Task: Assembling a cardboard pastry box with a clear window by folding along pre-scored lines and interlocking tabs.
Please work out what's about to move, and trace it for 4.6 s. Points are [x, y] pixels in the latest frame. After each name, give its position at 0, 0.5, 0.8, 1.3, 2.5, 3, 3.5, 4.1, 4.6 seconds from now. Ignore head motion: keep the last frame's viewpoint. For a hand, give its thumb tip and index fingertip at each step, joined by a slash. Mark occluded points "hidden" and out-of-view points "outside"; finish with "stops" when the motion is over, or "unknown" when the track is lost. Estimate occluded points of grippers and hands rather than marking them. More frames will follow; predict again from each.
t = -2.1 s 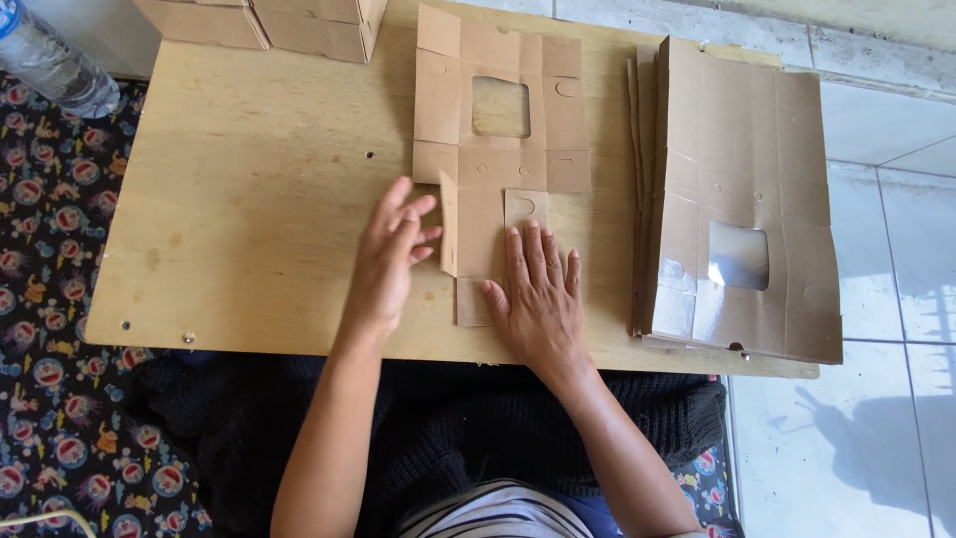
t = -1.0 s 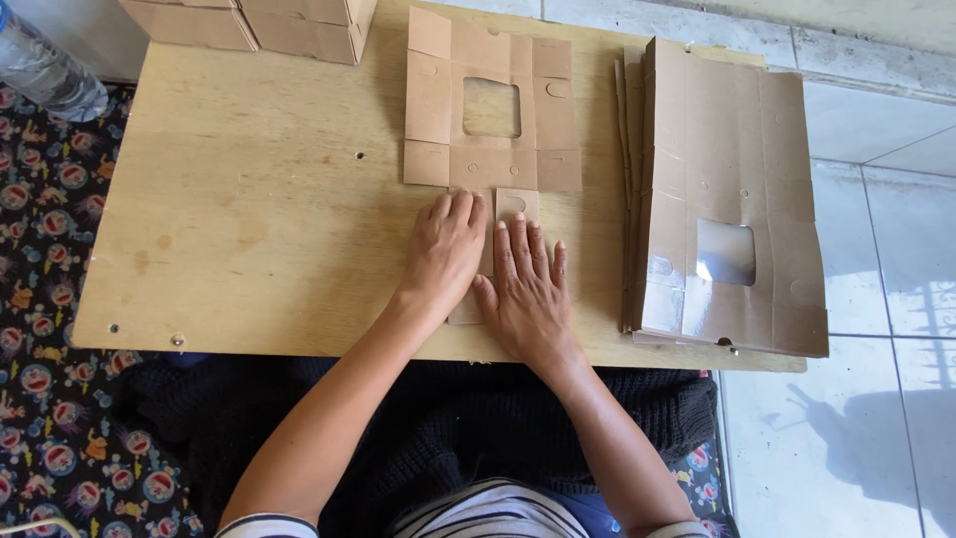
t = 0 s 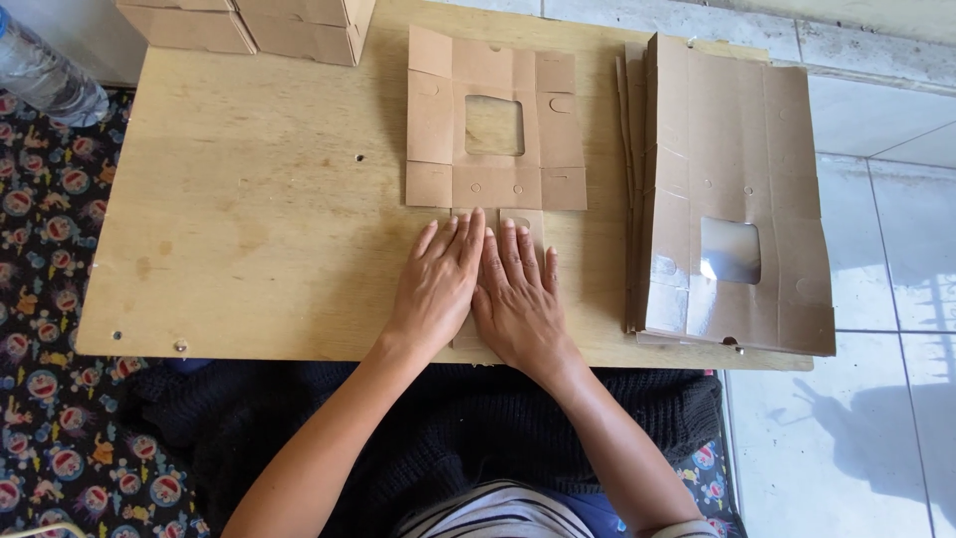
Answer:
left hand: [465, 279]/[479, 212] [414, 195]/[391, 146] [396, 173]/[377, 139] [477, 211]/[497, 183] [512, 237]/[499, 190] [513, 239]/[512, 192] [512, 238]/[512, 192] [513, 248]/[508, 196] [515, 248]/[511, 200]
right hand: [470, 291]/[486, 236] [467, 281]/[475, 225] [466, 279]/[475, 222] [465, 280]/[483, 222] [581, 198]/[643, 142] [541, 199]/[563, 143] [548, 186]/[557, 139] [581, 111]/[594, 89] [532, 138]/[520, 118]

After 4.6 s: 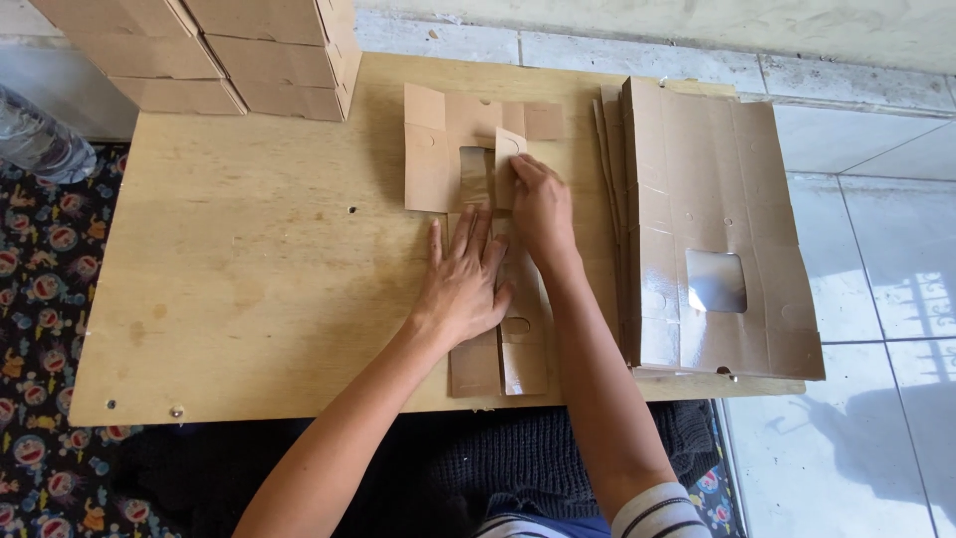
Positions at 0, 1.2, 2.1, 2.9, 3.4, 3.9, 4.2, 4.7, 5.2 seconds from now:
left hand: [509, 289]/[503, 241] [512, 293]/[496, 184] [446, 186]/[420, 147] [463, 166]/[451, 137] [490, 166]/[476, 145] [457, 177]/[476, 121] [457, 177]/[492, 123] [423, 166]/[396, 117] [480, 151]/[479, 104]
right hand: [519, 180]/[507, 161] [478, 216]/[497, 175] [474, 217]/[498, 176] [476, 219]/[498, 178] [481, 224]/[497, 176] [478, 220]/[482, 178] [467, 215]/[478, 172] [456, 204]/[464, 162] [459, 207]/[470, 170]

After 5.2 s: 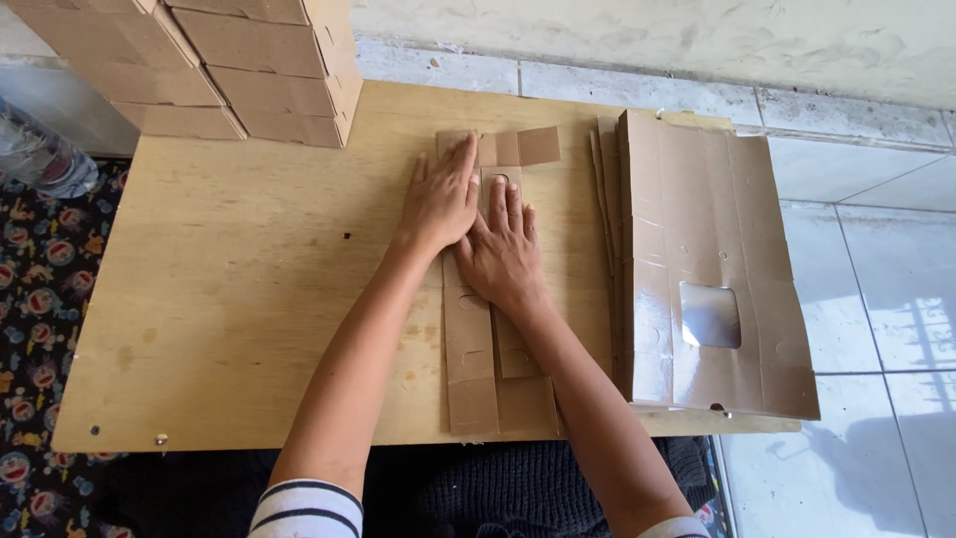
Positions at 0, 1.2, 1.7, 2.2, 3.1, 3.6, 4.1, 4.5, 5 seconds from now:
brown cardboard pastry box with window: [490, 273] [495, 276] [494, 276] [493, 275] [501, 279] [499, 276] [506, 272] stops
left hand: [475, 180]/[475, 134] [500, 189]/[479, 144] [496, 189]/[486, 156] [497, 188]/[491, 152] [429, 368]/[443, 323] [442, 401]/[460, 365] [447, 386]/[451, 357] [458, 388]/[454, 351] [471, 386]/[450, 350]
right hand: [452, 236]/[466, 199] [516, 162]/[509, 139] [504, 170]/[500, 135] [517, 170]/[522, 143] [574, 405]/[573, 372] [576, 417]/[581, 386] [572, 429]/[599, 387] [567, 412]/[562, 396] [546, 431]/[550, 377]

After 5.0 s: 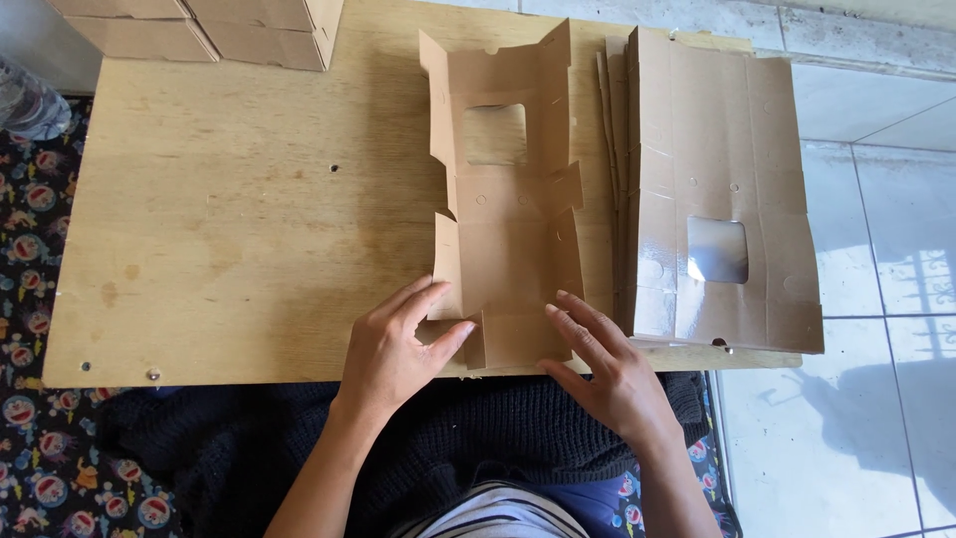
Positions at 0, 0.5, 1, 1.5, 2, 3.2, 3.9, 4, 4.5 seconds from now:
brown cardboard pastry box with window: [508, 200] [509, 197] [513, 194] [514, 192] [517, 190] [535, 198] [518, 188] stops
left hand: [467, 322]/[445, 286] [473, 321]/[439, 283] [477, 322]/[438, 279] [479, 318]/[435, 267] [463, 304]/[445, 270] [457, 309]/[452, 279] [474, 298]/[468, 267] [473, 296]/[468, 269] [478, 291]/[456, 274]
right hand: [544, 366]/[549, 311] [532, 361]/[536, 309] [529, 359]/[522, 319] [529, 350]/[515, 323] [539, 340]/[519, 320] [526, 325]/[528, 320] [497, 318]/[495, 276] [499, 313]/[495, 275] [496, 312]/[501, 293]

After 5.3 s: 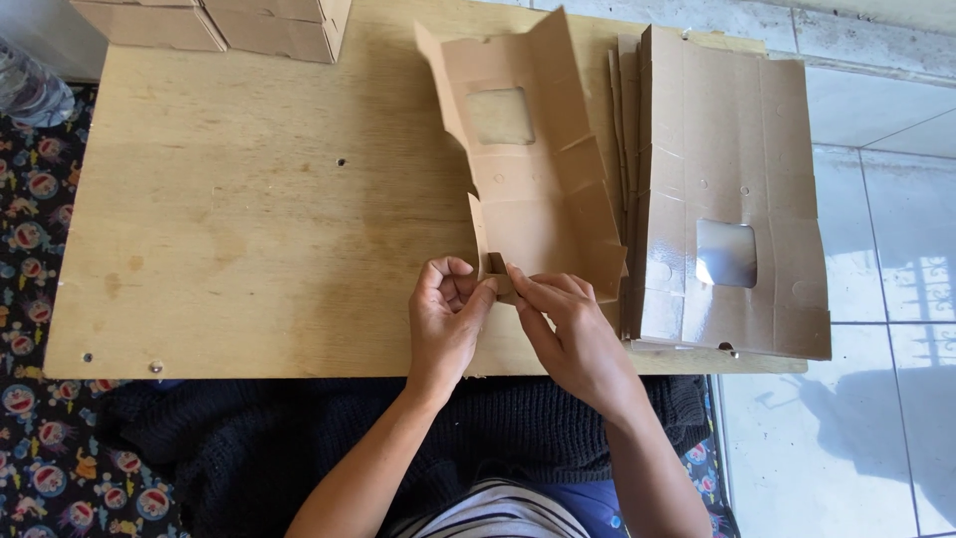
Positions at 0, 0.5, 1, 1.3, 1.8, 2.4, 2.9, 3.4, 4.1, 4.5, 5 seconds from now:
brown cardboard pastry box with window: [526, 173] [529, 167] [511, 163] [514, 167] [507, 172] [505, 176] [504, 176] [494, 176] [485, 185] [483, 186] [484, 179]
left hand: [496, 283]/[474, 272] [505, 284]/[488, 275] [486, 275]/[485, 268] [500, 278]/[509, 273] [500, 267]/[498, 282] [515, 283]/[512, 291] [509, 286]/[499, 293] [481, 329]/[487, 299] [555, 307]/[543, 260] [543, 304]/[541, 271] [547, 300]/[548, 265]
right hand: [516, 307]/[506, 279] [520, 290]/[511, 266] [520, 272]/[501, 261] [520, 274]/[517, 251] [527, 277]/[541, 266] [539, 275]/[550, 265] [571, 249]/[570, 232] [620, 248]/[619, 230] [572, 291]/[581, 265] [570, 292]/[580, 261] [563, 278]/[586, 265]

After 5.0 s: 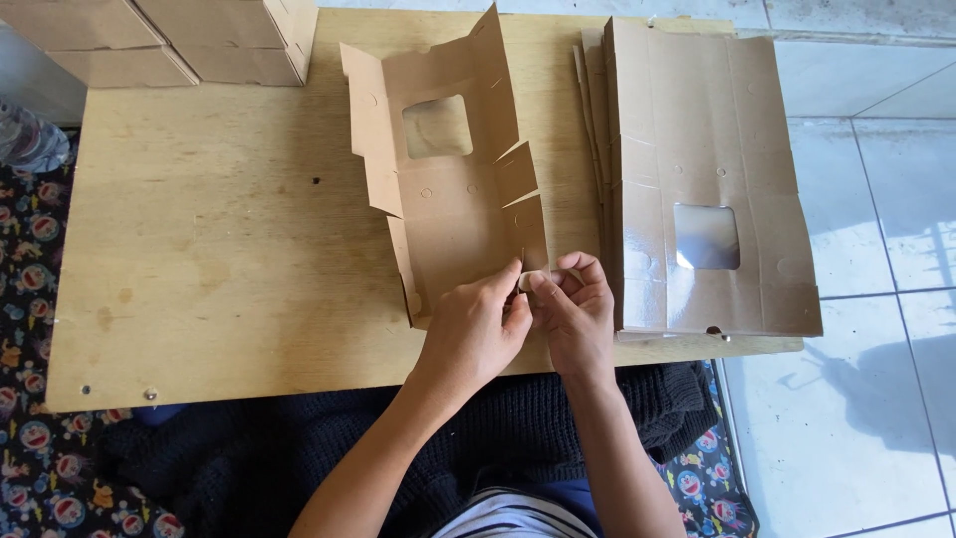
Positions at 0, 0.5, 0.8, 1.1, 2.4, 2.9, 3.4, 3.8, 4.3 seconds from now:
brown cardboard pastry box with window: [451, 184] [450, 182] [454, 184] [446, 184] [467, 180] [469, 176] [481, 176] [488, 175] [487, 157]
left hand: [520, 298]/[521, 264] [506, 282]/[518, 258] [514, 280]/[517, 254] [511, 278]/[511, 253] [494, 280]/[494, 282] [501, 266]/[510, 271] [409, 167]/[398, 194] [433, 214]/[428, 216] [416, 195]/[406, 172]
right hand: [537, 275]/[559, 260] [531, 273]/[545, 256] [538, 269]/[542, 254] [531, 270]/[534, 260] [513, 292]/[534, 265] [530, 282]/[543, 257] [474, 184]/[470, 182] [427, 140]/[446, 155] [444, 199]/[450, 199]

